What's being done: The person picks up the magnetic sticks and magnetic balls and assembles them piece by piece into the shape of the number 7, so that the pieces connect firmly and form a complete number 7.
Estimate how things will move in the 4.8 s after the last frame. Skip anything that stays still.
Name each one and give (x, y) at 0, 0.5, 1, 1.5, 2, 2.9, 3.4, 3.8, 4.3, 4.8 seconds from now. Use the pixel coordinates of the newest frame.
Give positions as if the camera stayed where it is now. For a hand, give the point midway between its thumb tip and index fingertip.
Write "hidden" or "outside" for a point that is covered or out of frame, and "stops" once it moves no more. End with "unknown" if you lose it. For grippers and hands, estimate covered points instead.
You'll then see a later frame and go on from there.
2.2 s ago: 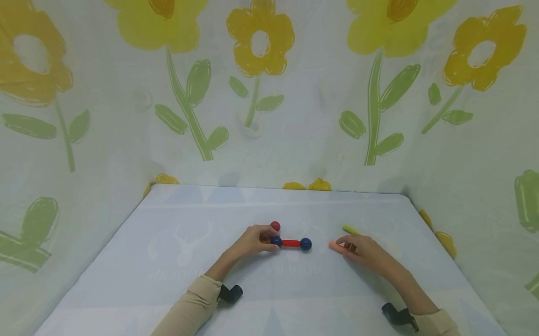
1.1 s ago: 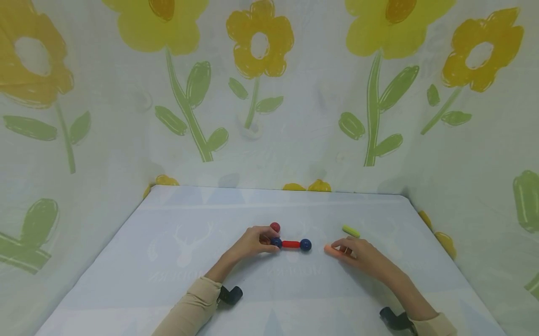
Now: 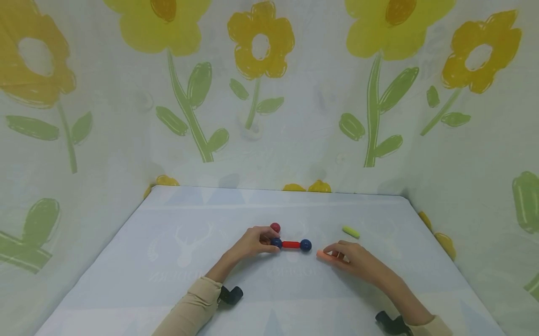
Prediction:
orange magnetic stick: (328, 259) (324, 262) (318, 266) (312, 267) (309, 264) (306, 269) stops
right hand: (327, 260) (322, 265) (318, 268) (311, 268) (307, 265) (303, 271) stops

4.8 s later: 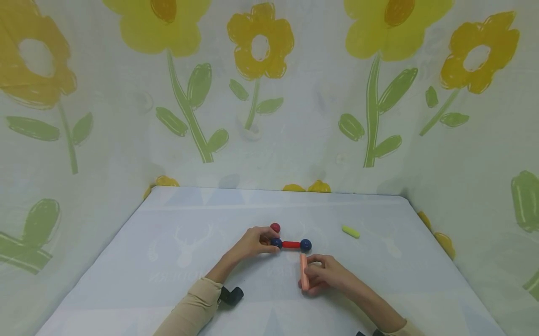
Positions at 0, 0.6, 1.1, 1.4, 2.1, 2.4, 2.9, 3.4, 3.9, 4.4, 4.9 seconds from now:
left hand: (278, 246) (277, 246) (277, 246) (278, 246) (278, 246) (278, 243) (289, 249) (296, 261) (303, 265) (306, 266) (307, 265)

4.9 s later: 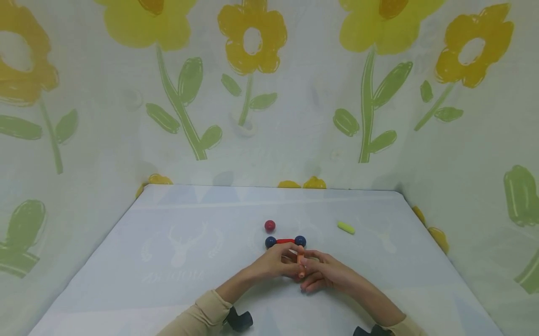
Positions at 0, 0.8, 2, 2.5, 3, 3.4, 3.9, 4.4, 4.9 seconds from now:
yellow-green magnetic stick: (346, 227) (346, 227) (346, 227) (346, 227) (343, 224) (344, 226) (344, 227) (342, 229) (335, 232)
right hand: (300, 258) (300, 258) (338, 227) (345, 222) (345, 223) (345, 227) (345, 229) (341, 231) (335, 233)

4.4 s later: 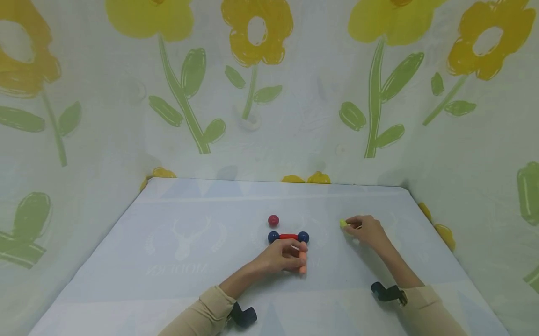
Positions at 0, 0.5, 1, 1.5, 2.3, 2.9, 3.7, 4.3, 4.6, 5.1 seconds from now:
yellow-green magnetic stick: (346, 226) (340, 229) (335, 233) (331, 241) (325, 249) (323, 251) (318, 259) (316, 268) (313, 272) (310, 285)
right hand: (345, 227) (339, 230) (334, 233) (330, 240) (324, 247) (320, 250) (314, 258) (311, 267) (308, 272) (306, 282)

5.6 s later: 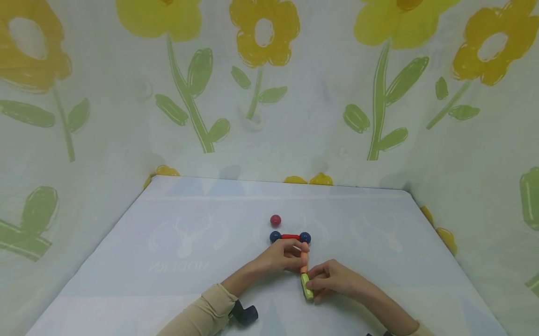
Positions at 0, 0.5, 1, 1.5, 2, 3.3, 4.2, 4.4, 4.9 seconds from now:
right hand: (303, 284) (303, 284) (306, 277) (311, 257) (307, 240) (288, 226) (276, 222) stops

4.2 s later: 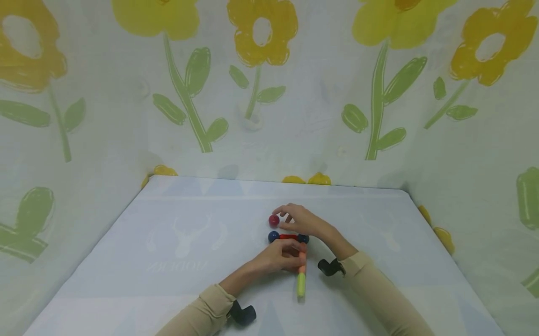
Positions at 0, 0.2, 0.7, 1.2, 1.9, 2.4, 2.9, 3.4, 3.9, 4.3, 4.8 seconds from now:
red magnetic ball: (274, 220) (274, 220) (278, 220) (282, 222) (285, 220) (287, 220) (286, 229) (287, 241) (292, 251) (296, 261) (296, 271)
right hand: (275, 222) (273, 223) (275, 224) (278, 224) (281, 222) (284, 223) (282, 233) (284, 246) (291, 258) (293, 268) (293, 276)

